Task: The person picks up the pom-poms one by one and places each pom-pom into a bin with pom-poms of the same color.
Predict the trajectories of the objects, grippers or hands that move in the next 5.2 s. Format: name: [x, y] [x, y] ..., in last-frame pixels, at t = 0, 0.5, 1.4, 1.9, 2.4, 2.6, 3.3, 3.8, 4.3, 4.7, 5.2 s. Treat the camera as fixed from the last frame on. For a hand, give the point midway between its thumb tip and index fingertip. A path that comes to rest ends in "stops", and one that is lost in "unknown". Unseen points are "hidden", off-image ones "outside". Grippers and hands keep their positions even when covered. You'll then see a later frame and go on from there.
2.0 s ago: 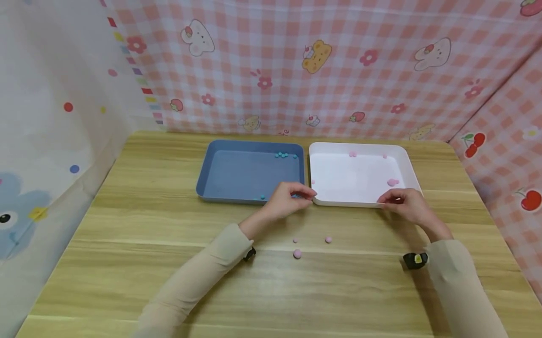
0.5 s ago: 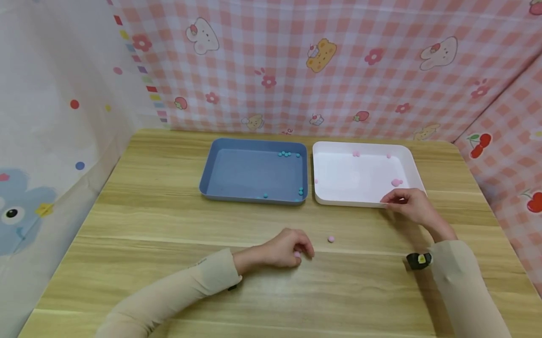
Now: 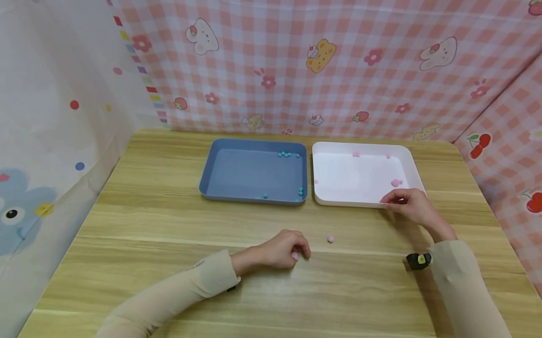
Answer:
large pink pom-pom: [295, 255] [297, 258] [307, 240] [327, 189] [338, 163] [339, 158] [378, 199] stops
left hand: [297, 252] [295, 254] [306, 238] [326, 190] [336, 163] [338, 159] [335, 159] [320, 177] [306, 217] [301, 230] [297, 232]

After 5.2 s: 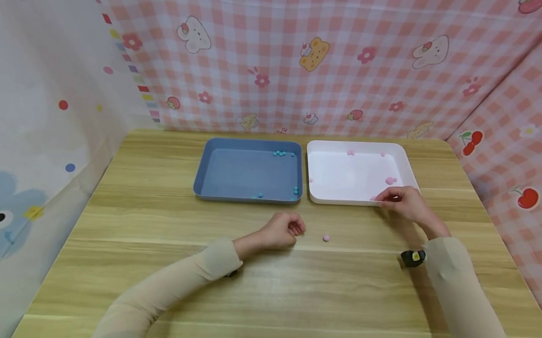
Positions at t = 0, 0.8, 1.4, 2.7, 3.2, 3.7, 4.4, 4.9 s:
small pink pom-pom: hidden [296, 235] [315, 200] [337, 195] hidden hidden hidden hidden
left hand: [293, 232] [292, 230] [313, 200] [337, 156] [339, 192] [333, 216] [331, 233] [326, 236]

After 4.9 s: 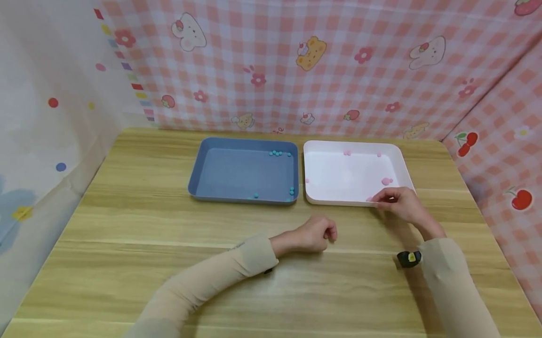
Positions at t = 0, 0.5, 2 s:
left hand: [322, 237] [325, 232] [333, 163]

